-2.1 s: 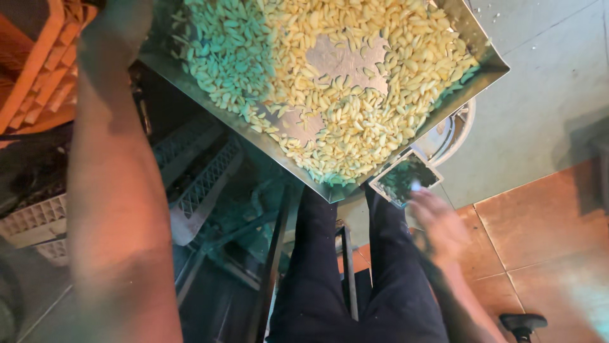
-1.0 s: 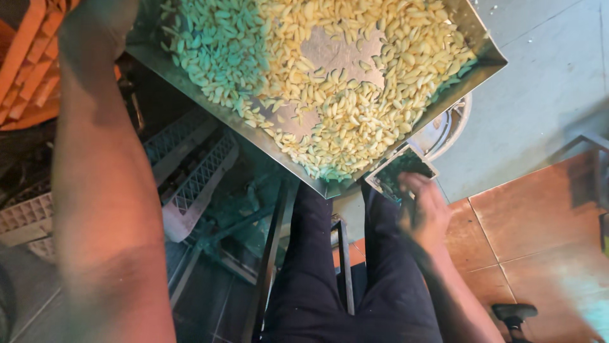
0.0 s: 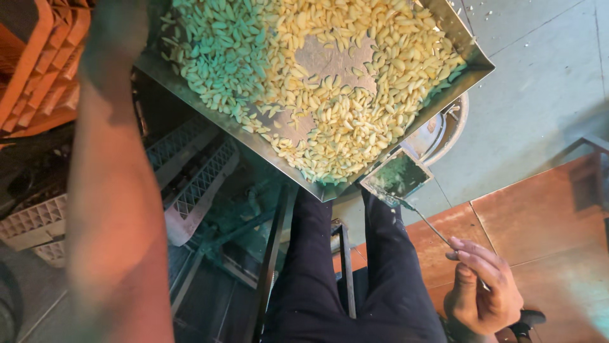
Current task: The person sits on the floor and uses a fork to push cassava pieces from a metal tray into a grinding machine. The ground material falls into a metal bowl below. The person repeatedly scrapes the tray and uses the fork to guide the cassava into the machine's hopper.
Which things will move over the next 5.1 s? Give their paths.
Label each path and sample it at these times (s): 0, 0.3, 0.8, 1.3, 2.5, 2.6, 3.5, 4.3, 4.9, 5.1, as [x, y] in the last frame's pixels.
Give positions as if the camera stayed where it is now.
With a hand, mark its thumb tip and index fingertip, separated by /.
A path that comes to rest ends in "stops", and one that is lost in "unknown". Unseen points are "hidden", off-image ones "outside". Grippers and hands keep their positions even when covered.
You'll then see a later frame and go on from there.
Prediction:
metal fork: [433, 229] [450, 232] [447, 221] [433, 186] [447, 209] [452, 213] [433, 204] [412, 196] [399, 169] [388, 193]
right hand: [467, 256]/[466, 251] [483, 264]/[480, 258] [461, 223]/[460, 218] [432, 215]/[434, 207] [477, 238]/[478, 232] [478, 236]/[481, 231] [437, 218]/[439, 208] [411, 189]/[409, 178] [395, 202]/[394, 193] [386, 223]/[384, 215]

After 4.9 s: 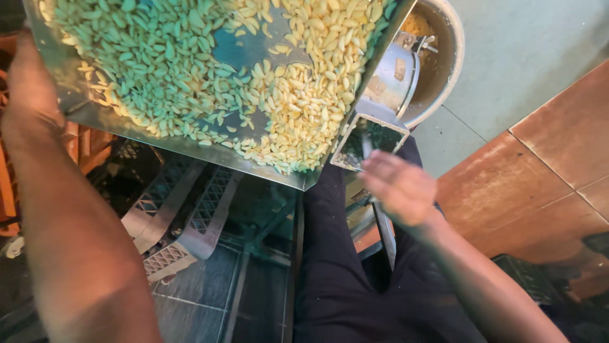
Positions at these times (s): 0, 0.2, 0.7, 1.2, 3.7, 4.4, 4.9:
metal fork: [367, 152] [366, 178] [377, 189] [380, 196] [398, 180] [401, 172] [421, 194]
left hand: [25, 29]/[62, 29] [15, 32]/[54, 32] [16, 45]/[63, 46] [15, 40]/[67, 54] [57, 54]/[70, 51] unknown
right hand: [372, 188]/[365, 179] [370, 210]/[365, 203] [394, 234]/[394, 228] [398, 238]/[405, 229] [414, 187]/[411, 180] [408, 175]/[397, 166] [417, 198]/[412, 196]

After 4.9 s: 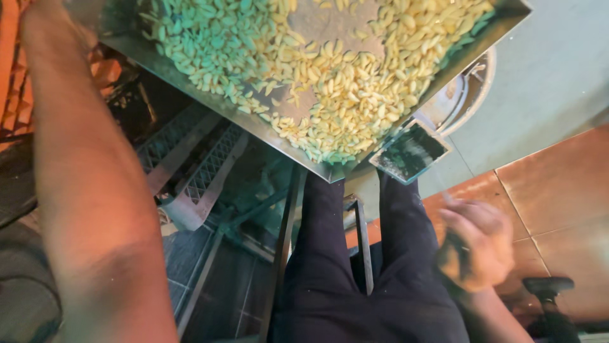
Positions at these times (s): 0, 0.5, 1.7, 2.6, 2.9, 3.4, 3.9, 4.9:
metal fork: [447, 200] [391, 181] [405, 202] [398, 230] [424, 215] [383, 174] [370, 172] [369, 178]
left hand: outside outside outside outside/[83, 10] outside/[92, 6] outside [233, 114]/[200, 122] [240, 93]/[229, 101]
right hand: [441, 204]/[438, 200] [403, 208]/[392, 187] [423, 246]/[433, 247] [418, 285]/[431, 272] [443, 253]/[450, 248] [388, 195]/[380, 181] [377, 199]/[362, 183] [379, 197]/[356, 189]

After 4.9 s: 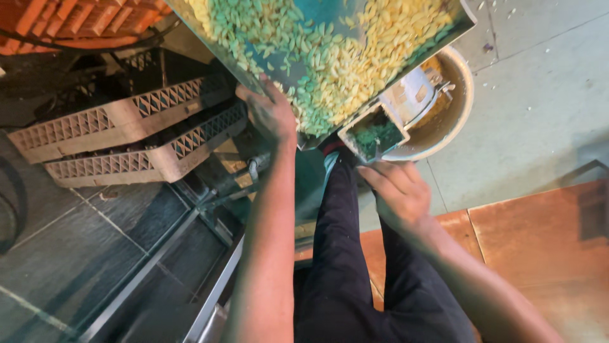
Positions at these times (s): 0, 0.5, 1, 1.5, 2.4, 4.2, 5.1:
metal fork: [377, 162] [393, 161] [399, 148] [414, 147] [427, 149] [522, 113] [523, 124]
left hand: [262, 75]/[247, 81] [264, 75]/[246, 80] [265, 73]/[252, 80] [267, 72]/[248, 74] [273, 66]/[254, 69] [216, 93]/[212, 90] [223, 86]/[208, 83]
right hand: [381, 181]/[366, 169] [391, 159]/[385, 150] [408, 175]/[406, 176] [439, 172]/[442, 155] [447, 188]/[452, 164] [483, 144]/[477, 137] [464, 138]/[476, 130]

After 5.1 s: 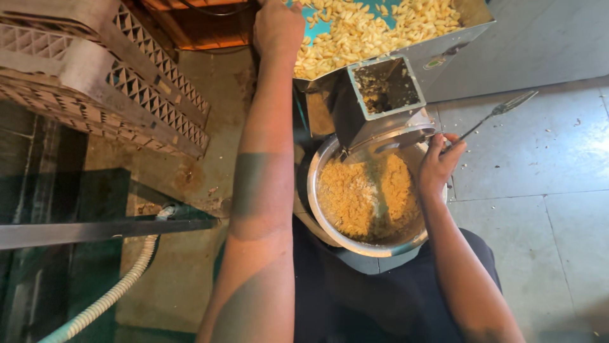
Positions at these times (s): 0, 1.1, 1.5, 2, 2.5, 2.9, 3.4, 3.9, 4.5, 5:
metal fork: [481, 123] [474, 105] [478, 118] [485, 117] [481, 127] [484, 129] [493, 115] [493, 112] [488, 115] [487, 117]
right hand: [439, 136]/[446, 136] [437, 129]/[449, 122] [441, 131]/[453, 124] [448, 131]/[460, 121] [456, 127]/[467, 119] [461, 127]/[473, 118] [459, 128]/[472, 118] [458, 127]/[467, 120] [457, 123]/[467, 114] [458, 124]/[470, 115]

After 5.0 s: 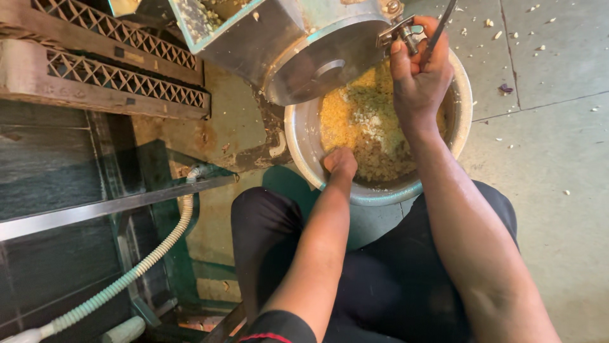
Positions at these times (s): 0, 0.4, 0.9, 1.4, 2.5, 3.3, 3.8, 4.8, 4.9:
metal fork: [444, 17] [441, 16] [435, 23] [433, 26] [441, 92] [438, 105] [426, 105] [81, 69] outside
left hand: [346, 155]/[347, 156] [341, 154]/[343, 157] [342, 157]/[342, 160] [329, 193]/[330, 185] outside outside [53, 31]/outside [63, 145]/[70, 116] [19, 52]/[40, 47]
right hand: [397, 41]/[417, 20] [396, 43]/[412, 24] [392, 48]/[404, 35] [387, 57]/[398, 41] [397, 139]/[401, 113] [389, 156]/[399, 137] [382, 154]/[390, 137] [191, 186]/[200, 137] [234, 168]/[244, 130]

